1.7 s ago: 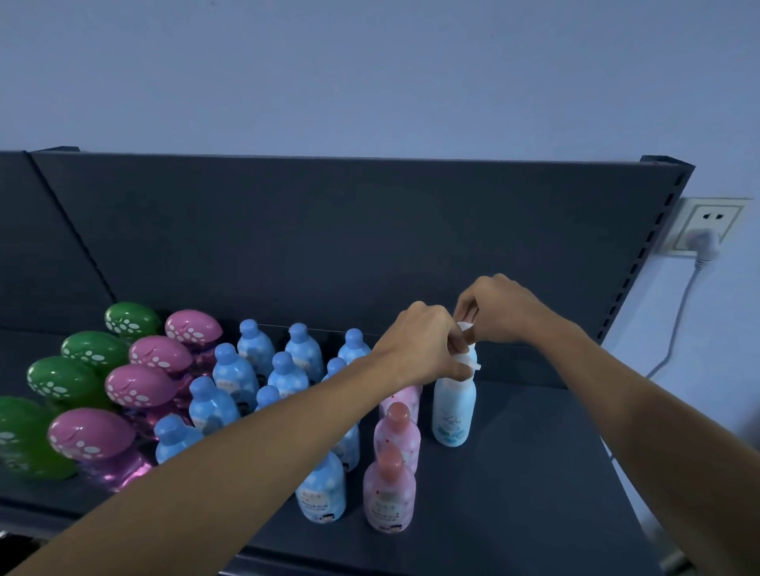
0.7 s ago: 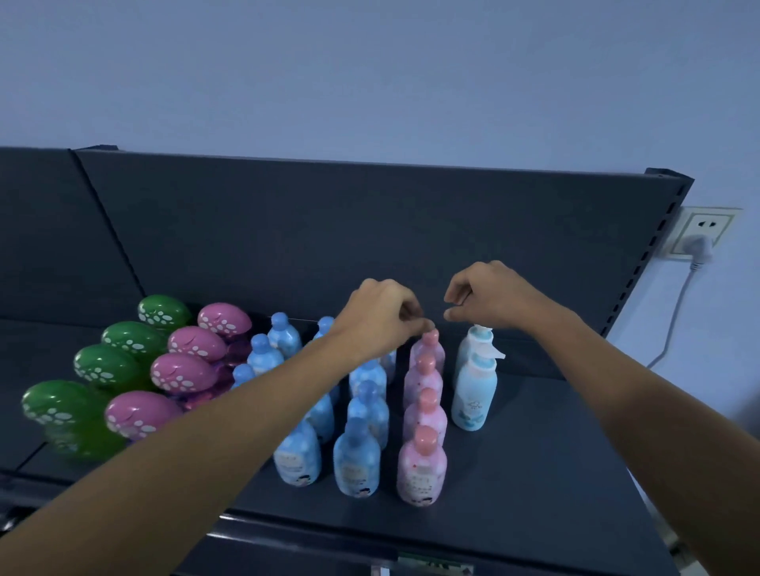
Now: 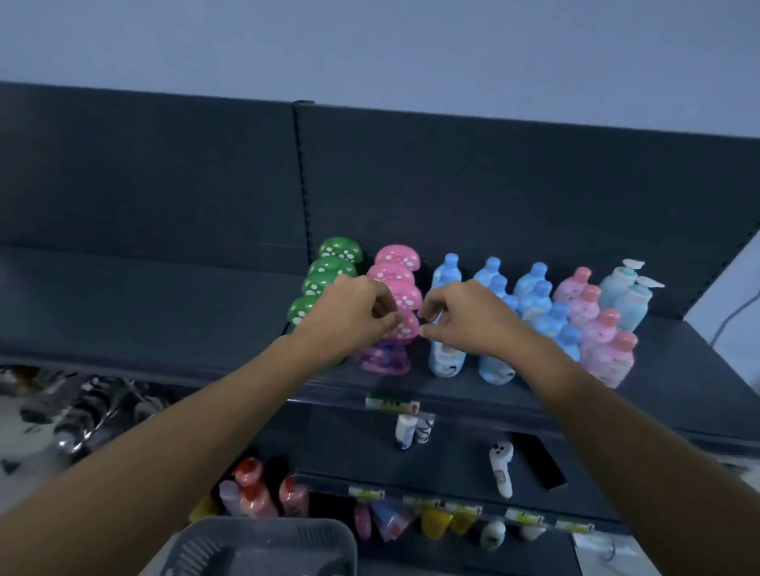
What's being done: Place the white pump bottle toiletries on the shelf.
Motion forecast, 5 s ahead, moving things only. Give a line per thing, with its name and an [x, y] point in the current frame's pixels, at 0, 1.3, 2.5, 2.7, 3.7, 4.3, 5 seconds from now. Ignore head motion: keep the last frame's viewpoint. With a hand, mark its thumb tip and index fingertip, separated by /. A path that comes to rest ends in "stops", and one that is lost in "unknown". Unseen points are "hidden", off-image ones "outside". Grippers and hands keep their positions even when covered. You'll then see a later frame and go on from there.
pale blue pump bottle: hidden outside [316, 563] [325, 538] [463, 474] [667, 439] [705, 363]
pale blue pump bottle: hidden outside [296, 570] [290, 551] [399, 444] [592, 450] [681, 397]
left hand: [399, 316]/[390, 315] outside [283, 554]/[285, 531] [287, 529]/[283, 512] [410, 416]/[416, 388] [632, 411]/[623, 389] [729, 366]/[714, 347]
right hand: [423, 331]/[423, 323] outside [316, 553]/[317, 532] [324, 521]/[325, 500] [478, 429]/[478, 416] [688, 392]/[686, 382] [702, 336]/[705, 325]

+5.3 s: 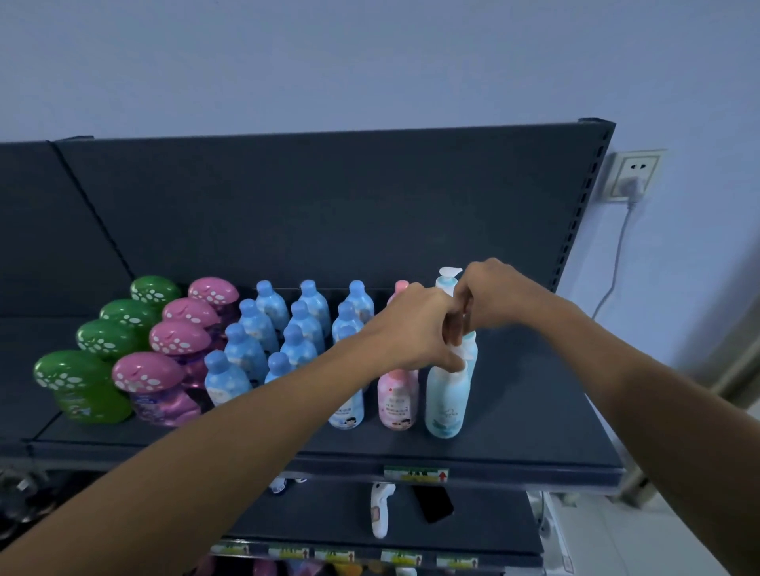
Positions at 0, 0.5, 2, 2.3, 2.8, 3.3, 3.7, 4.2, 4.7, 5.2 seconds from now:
pale blue pump bottle: [468, 350] [468, 338] [469, 335] [457, 344] stops
left hand: [465, 364]/[450, 343] [472, 356]/[457, 337] [479, 362]/[460, 341] [450, 338]/[430, 321] [247, 320]/[239, 318] [50, 439]/[47, 433] outside/[46, 575] outside outside outside
right hand: [459, 332]/[461, 322] [460, 320]/[459, 315] [464, 320]/[456, 314] [442, 318]/[446, 301] [319, 324]/[325, 311] [109, 444]/[126, 425] outside/[106, 559] outside outside outside

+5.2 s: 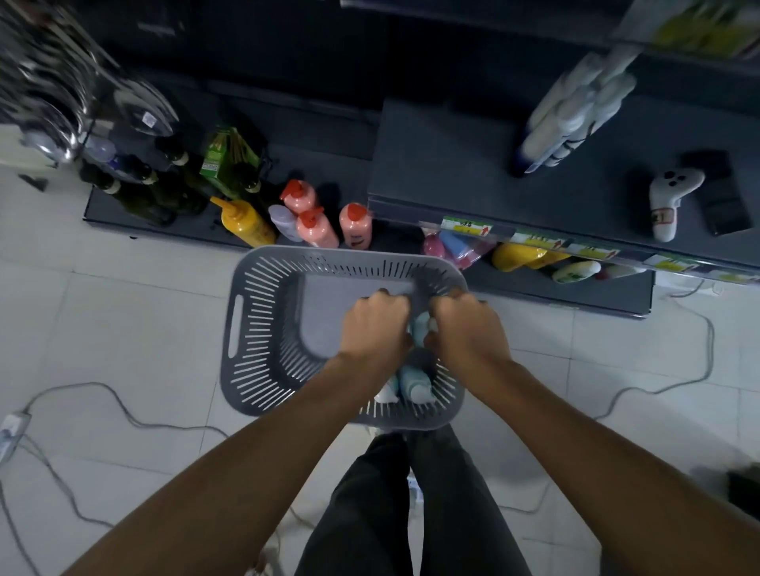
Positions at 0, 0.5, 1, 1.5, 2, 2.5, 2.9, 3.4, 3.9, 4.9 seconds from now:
pale blue pump bottle: [424, 329] [521, 295] hidden hidden hidden hidden hidden hidden hidden hidden
pale blue pump bottle: [407, 333] [424, 302] hidden hidden hidden hidden hidden hidden hidden hidden
left hand: [405, 329]/[396, 310] [434, 248]/[429, 221] outside unknown
right hand: [432, 325]/[437, 313] [520, 254]/[530, 233] outside unknown

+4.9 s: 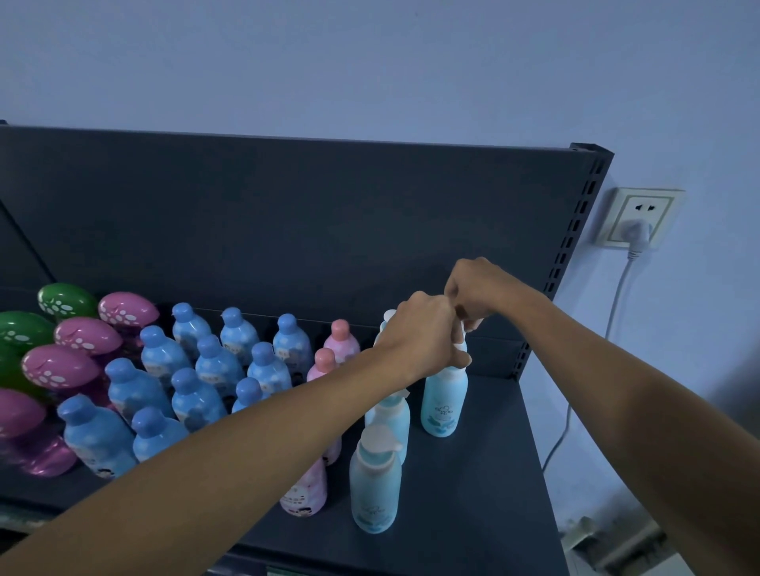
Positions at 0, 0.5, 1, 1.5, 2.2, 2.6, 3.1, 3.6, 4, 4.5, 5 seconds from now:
pale blue pump bottle: [443, 398] [443, 399] [443, 400] [428, 383] [428, 383] [428, 383] hidden hidden hidden hidden hidden
left hand: [465, 357]/[460, 343] [465, 356]/[458, 344] [472, 366]/[453, 341] [314, 310]/[313, 312] outside outside outside outside outside outside outside
right hand: [464, 323]/[457, 324] [463, 324]/[456, 327] [456, 323]/[452, 324] [382, 309]/[392, 301] outside/[17, 430] outside outside outside outside outside outside

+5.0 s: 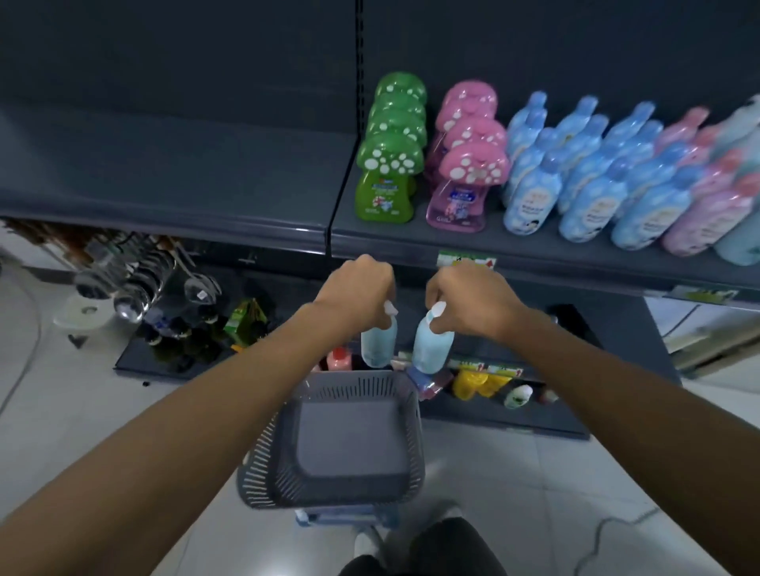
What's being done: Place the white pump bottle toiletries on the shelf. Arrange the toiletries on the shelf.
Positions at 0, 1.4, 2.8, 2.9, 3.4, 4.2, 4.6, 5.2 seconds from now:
pale blue pump bottle: [432, 341] outside outside outside outside outside outside outside
pale blue pump bottle: [379, 340] outside outside outside outside outside stops
left hand: [386, 316]/[389, 297] outside outside outside outside outside outside [503, 87]/[501, 91]
right hand: [439, 324]/[432, 310] outside outside outside outside outside outside [580, 104]/[573, 93]

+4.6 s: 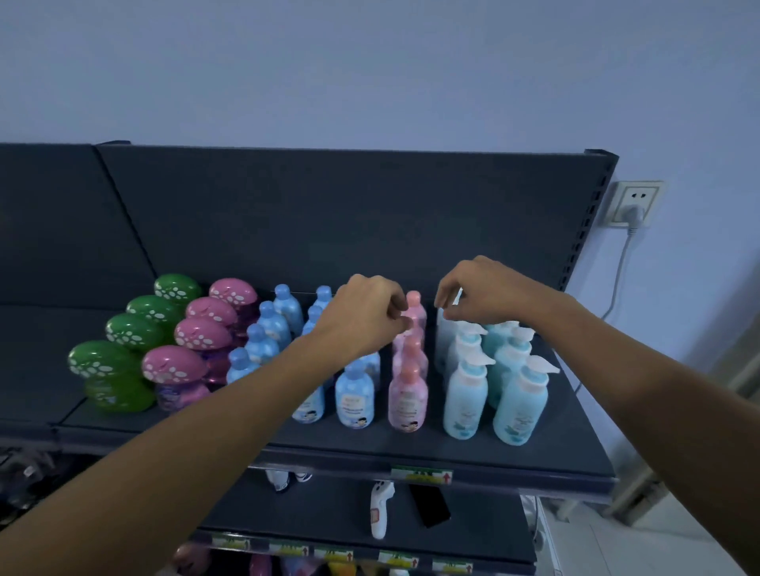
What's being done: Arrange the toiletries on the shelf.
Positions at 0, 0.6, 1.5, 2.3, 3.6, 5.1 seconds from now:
left hand: [407, 320]/[401, 314] [125, 323]/[130, 324] [82, 374]/[109, 336] [93, 325]/[110, 306] [119, 337]/[140, 311] [159, 277]/[172, 266]
right hand: [449, 311]/[438, 309] [183, 334]/[194, 321] [146, 373]/[153, 341] [141, 324]/[153, 308] [173, 341]/[176, 316] [213, 290]/[209, 274]

